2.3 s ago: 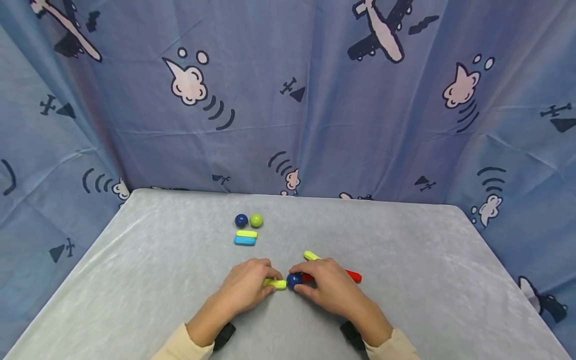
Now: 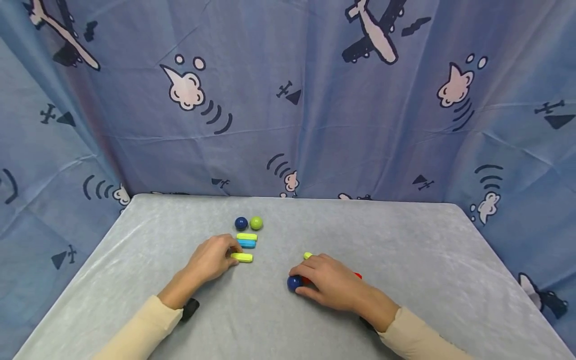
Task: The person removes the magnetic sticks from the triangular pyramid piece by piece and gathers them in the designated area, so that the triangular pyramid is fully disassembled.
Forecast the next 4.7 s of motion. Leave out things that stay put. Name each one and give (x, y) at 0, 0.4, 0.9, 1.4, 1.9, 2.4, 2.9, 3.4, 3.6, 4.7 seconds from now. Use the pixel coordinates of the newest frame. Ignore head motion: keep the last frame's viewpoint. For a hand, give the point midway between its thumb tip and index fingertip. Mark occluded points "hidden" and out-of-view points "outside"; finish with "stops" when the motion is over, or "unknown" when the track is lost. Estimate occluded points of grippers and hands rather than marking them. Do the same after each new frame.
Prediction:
dark blue magnetic ball: (295, 283) (296, 284) (296, 283) (296, 284) (296, 283) (295, 283) (295, 283) (286, 273) stops
red magnetic stick: (358, 276) (358, 276) (358, 276) (358, 276) (358, 276) hidden hidden hidden hidden (337, 267)
left hand: (250, 258) (249, 256) (247, 253) (244, 250) (245, 250) (246, 249) (281, 263) (299, 273) stops
right hand: (303, 283) (303, 284) (304, 284) (304, 285) (304, 286) (315, 280) (317, 277) (310, 273) (309, 273) (329, 268)

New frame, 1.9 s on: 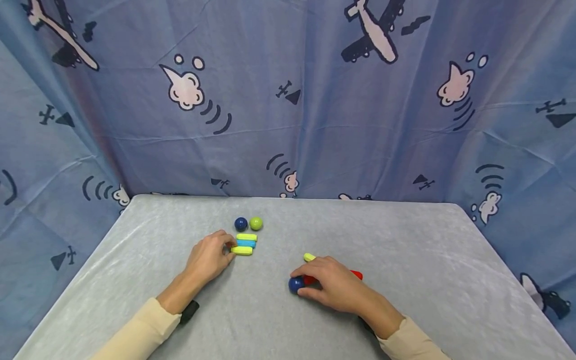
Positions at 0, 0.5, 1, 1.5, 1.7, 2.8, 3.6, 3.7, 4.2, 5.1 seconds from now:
dark blue magnetic ball: (296, 284) (295, 283) (295, 283) (286, 273) (286, 274) (285, 275) (259, 254) (243, 243) (224, 230) (229, 229)
red magnetic stick: (357, 275) hidden hidden hidden hidden (337, 268) stops
left hand: (245, 251) (246, 250) (281, 264) (299, 273) (299, 274) (297, 275) (272, 256) (258, 245) (236, 229) (240, 227)
right hand: (304, 286) (315, 280) (317, 278) (310, 273) (309, 273) (329, 268) stops

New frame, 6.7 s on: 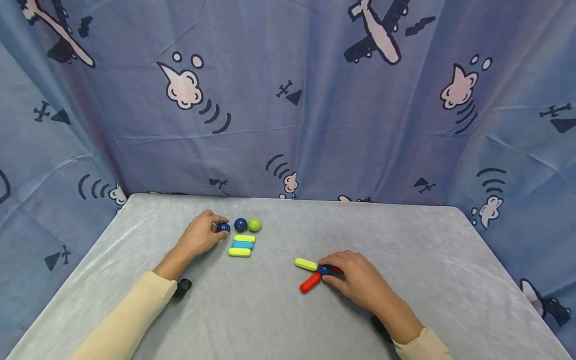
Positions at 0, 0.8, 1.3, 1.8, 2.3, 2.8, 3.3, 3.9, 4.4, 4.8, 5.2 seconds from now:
yellow-green magnetic stick: (306, 264) (306, 264) (303, 269) (301, 271) (302, 271) (296, 274) (256, 271) (238, 265) (238, 264) stops
left hand: (239, 227) (238, 222) (303, 268) (311, 273) (311, 271) (303, 274) (266, 273) (246, 266) (245, 264) stops

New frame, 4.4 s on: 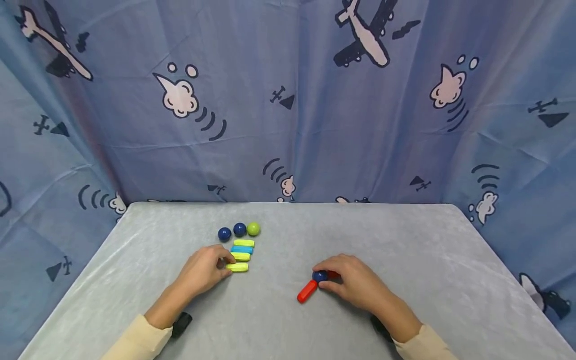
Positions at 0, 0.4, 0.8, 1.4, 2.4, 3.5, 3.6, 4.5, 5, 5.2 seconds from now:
red magnetic stick: (308, 291) (308, 291) (308, 291) (308, 291) (289, 292) (287, 293) (285, 294) (238, 275) (232, 274) (232, 273)
red magnetic stick: (334, 275) (334, 275) (334, 275) (334, 275) (318, 281) (316, 281) (314, 280) (298, 271) stops
dark blue magnetic ball: (320, 277) (320, 276) (320, 277) (319, 276) (305, 280) (306, 285) (309, 284) (314, 282) (316, 279) (318, 279)
left hand: (244, 268) (242, 266) (243, 265) (243, 264) (298, 292) (297, 292) (294, 292) (248, 277) (238, 273) (237, 271)
right hand: (326, 278) (326, 278) (326, 279) (325, 278) (309, 283) (315, 285) (318, 284) (316, 284) (320, 282) (321, 282)

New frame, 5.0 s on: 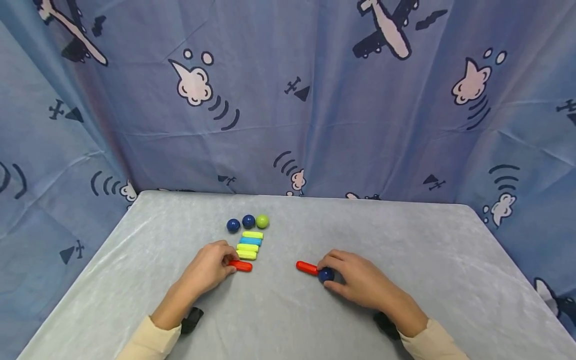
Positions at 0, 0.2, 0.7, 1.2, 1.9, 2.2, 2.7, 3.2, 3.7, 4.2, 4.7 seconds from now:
red magnetic stick: (307, 268) (307, 269) (307, 269) (307, 269) (307, 269) (306, 270) (305, 273) (306, 274) (306, 277) (304, 278) (289, 275)
left hand: (247, 266) (246, 263) (247, 263) (246, 264) (246, 263) (262, 261) (315, 274) (316, 274) (315, 277) (315, 281) (300, 277)

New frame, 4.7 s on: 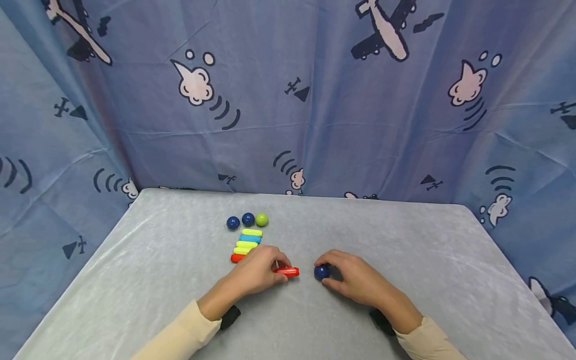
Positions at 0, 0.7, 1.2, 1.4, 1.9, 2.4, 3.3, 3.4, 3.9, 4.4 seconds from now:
red magnetic stick: (288, 272) (255, 267) (239, 267) (236, 268) (236, 269) (238, 267) stops
left hand: (299, 274) (265, 271) (250, 268) (248, 269) (239, 269) (239, 267) stops

